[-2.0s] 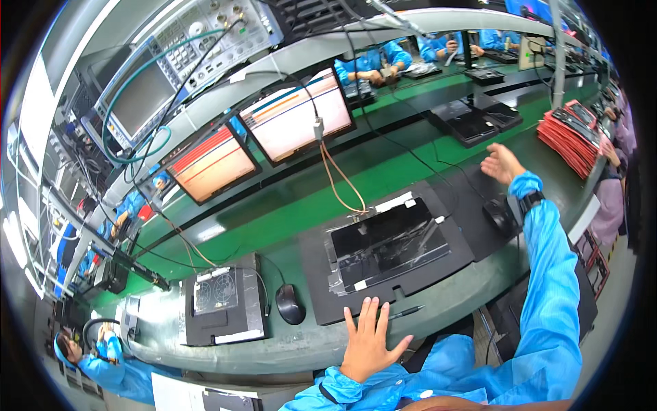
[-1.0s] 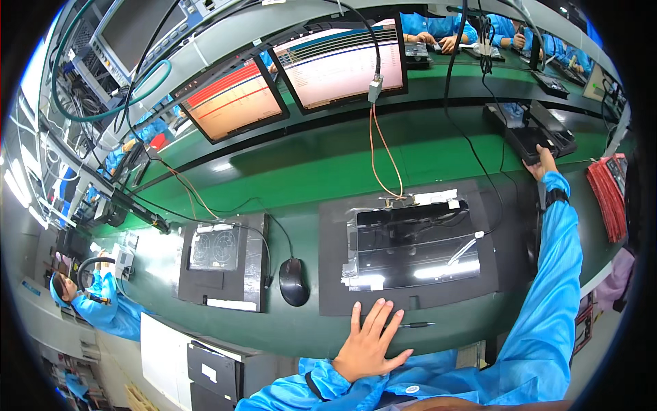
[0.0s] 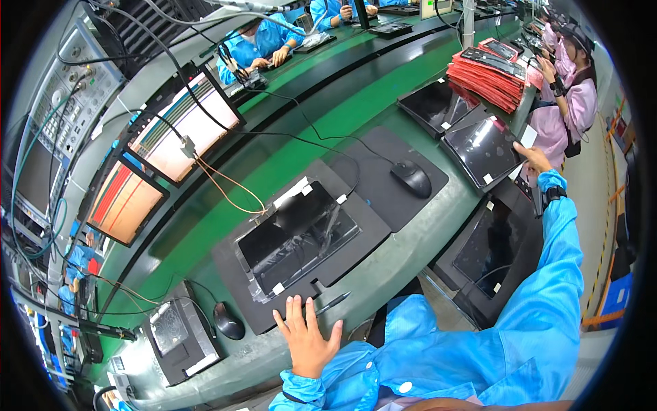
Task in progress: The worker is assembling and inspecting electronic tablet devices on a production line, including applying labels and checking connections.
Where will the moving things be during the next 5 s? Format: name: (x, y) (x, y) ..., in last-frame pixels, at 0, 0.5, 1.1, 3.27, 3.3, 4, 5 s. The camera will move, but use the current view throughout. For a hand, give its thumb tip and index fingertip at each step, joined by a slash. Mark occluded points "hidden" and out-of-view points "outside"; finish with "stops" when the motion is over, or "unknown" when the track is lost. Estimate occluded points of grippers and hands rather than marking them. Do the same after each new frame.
black tablet in protective film: (485, 150) (502, 142) (226, 366) (184, 397) (187, 398) (165, 349) (176, 335)
left hand: (337, 325)/(309, 300) (332, 338)/(324, 327) (270, 368)/(264, 355) (215, 398)/(208, 385) (216, 397)/(210, 383) (181, 336)/(186, 327) (190, 358)/(163, 344)
right hand: (514, 147)/(522, 154) (540, 133)/(535, 132) (297, 344)/(283, 340) (214, 370)/(207, 364) (215, 368)/(208, 362) (208, 349)/(190, 339) (212, 345)/(200, 331)

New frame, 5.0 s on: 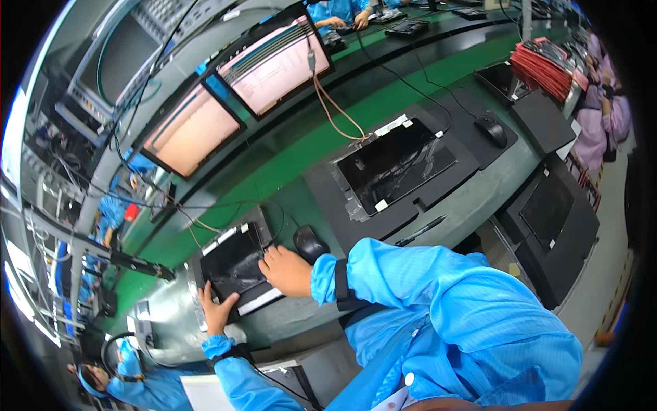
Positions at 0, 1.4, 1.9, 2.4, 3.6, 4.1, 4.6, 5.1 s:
black tablet in protective film: (395, 164) (415, 157) (309, 253) (330, 304) outside outside outside hidden
black pen: (420, 231) (420, 231) (420, 231) (431, 281) (401, 227) (400, 239) (408, 241) (408, 241)
black cable with white plug: (440, 134) (454, 129) (436, 174) stops
black foam tray holding a labelled tablet: (276, 404) (276, 404) (276, 404) (276, 404) (276, 404) (274, 404) (248, 403) (210, 383)
left hand: (237, 297)/(206, 281) (423, 197)/(400, 157) (328, 281)/(321, 265) (337, 311)/(339, 295) outside outside (285, 408)/(263, 406) (241, 384)/(222, 383)
right hand: (274, 278)/(264, 261) (458, 136)/(456, 129) (445, 218)/(440, 207) (411, 295)/(401, 284) (414, 221)/(414, 211) (409, 224)/(409, 220) (440, 216)/(438, 208) (494, 140)/(496, 118)

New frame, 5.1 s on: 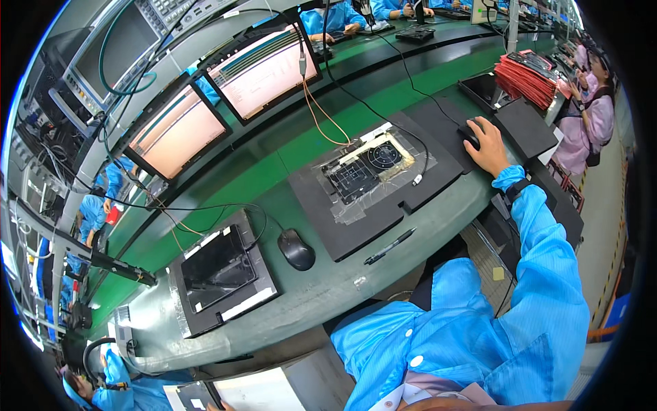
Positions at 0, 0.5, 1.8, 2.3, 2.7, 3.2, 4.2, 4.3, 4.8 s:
black tablet in protective film: (483, 89) (483, 89) (479, 69) (390, 250) (347, 300) (350, 318) (365, 319) (366, 320) (370, 321)
black cable with white plug: (418, 179) (418, 179) (418, 179) (418, 179) (418, 179) (409, 199) (389, 281) stops
black foam tray holding a labelled tablet: (197, 398) outside stops
left hand: (228, 397)/(209, 397) (329, 297)/(330, 295) (343, 280)/(343, 277) (322, 256)/(366, 242) (318, 322)/(320, 300) (325, 347)/(326, 337) (336, 347)/(334, 346) (338, 347)/(330, 350) (342, 344)/(341, 343)
right hand: (469, 142)/(470, 121) (461, 145)/(462, 127) (494, 79)/(495, 71) (455, 279)/(452, 277) (414, 333)/(405, 316) (420, 200)/(416, 194) (404, 273)/(394, 272) (407, 273)/(397, 272) (407, 277)/(399, 276)

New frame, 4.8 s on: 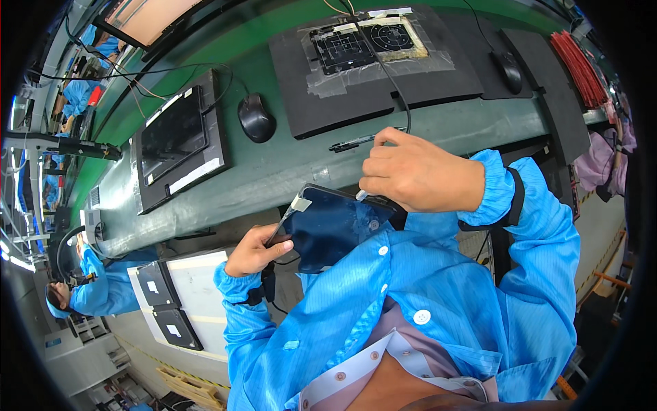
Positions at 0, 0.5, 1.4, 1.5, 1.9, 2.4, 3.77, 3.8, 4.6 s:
black tablet in protective film: (331, 226) (326, 202) (381, 50) (380, 49) (380, 51) (386, 53) (378, 50) stops
black foam tray: (549, 89) (549, 89) (549, 89) (549, 89) (549, 89) (549, 89) (242, 229) (225, 242) (213, 321)
black cable with white plug: (362, 194) (355, 148) (448, 41) stops
left hand: (292, 245)/(292, 243) (288, 222)/(293, 200) (304, 175)/(301, 174) (310, 175)/(306, 173) (336, 130)/(320, 90) (351, 108)/(330, 68) (336, 290)/(334, 252) (314, 288)/(319, 259) (254, 289)/(224, 299)
right hand: (383, 192)/(374, 187) (380, 196)/(366, 156) (446, 54)/(438, 57) (445, 55)/(438, 58) (443, 76)/(462, 63) (445, 87)/(443, 69) (385, 213)/(369, 225) (358, 216)/(338, 228) (355, 169)/(343, 161)

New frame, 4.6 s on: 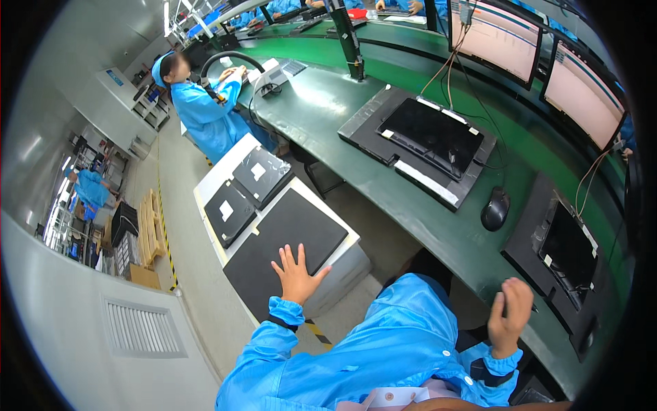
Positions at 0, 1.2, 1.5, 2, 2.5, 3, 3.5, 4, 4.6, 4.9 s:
black tablet in protective film: (431, 137) (431, 137) (431, 137) (431, 137) (431, 137) (431, 134) (360, 161) (435, 273) (450, 272) (439, 268)
black foam tray: (284, 252) (290, 239) (285, 245) (298, 250) stops
black pen: (511, 289) (511, 289) (511, 289) (511, 289) (511, 289) (511, 289) (511, 289) (519, 294) (459, 323) (479, 319)
thin black cable: (473, 159) (473, 159) (473, 159) (473, 159) (473, 159) (475, 155) (479, 162) (483, 169) stops
left hand: (327, 270)/(298, 246) (314, 261)/(298, 237) (305, 266)/(288, 242) (451, 239)/(464, 217) (467, 219)/(481, 196) (430, 177)/(432, 136) (334, 174)/(347, 158) (408, 278)/(416, 265) (427, 280)/(435, 270) (421, 276)/(429, 263)
right hand: (501, 297)/(506, 287) (521, 296)/(529, 287) (510, 297)/(521, 289) (515, 292)/(524, 285) (508, 218)/(513, 208) (472, 161)/(476, 159) (537, 253)/(544, 245) (519, 309)/(527, 307) (446, 312)/(451, 299) (463, 311)/(465, 292)

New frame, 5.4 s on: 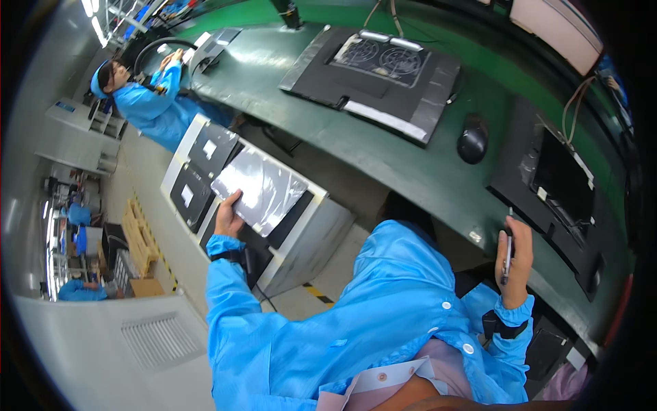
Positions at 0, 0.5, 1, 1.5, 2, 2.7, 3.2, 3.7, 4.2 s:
black pen: (508, 252) (503, 204) stops
left hand: (237, 191)/(241, 185) (300, 179)/(298, 181) (476, 206)/(492, 173) (476, 210)/(490, 176) (480, 219)/(497, 188) (475, 211)/(488, 180) (458, 191)/(472, 153) (459, 186)/(467, 147) (456, 191)/(466, 152)
right hand: (505, 234)/(508, 218) (488, 230)/(501, 221) (484, 229)/(492, 225) (483, 231)/(489, 230) (487, 230)/(494, 223) (485, 231)/(492, 229) (477, 228)/(484, 232) (475, 222)/(481, 229) (476, 221)/(481, 228)

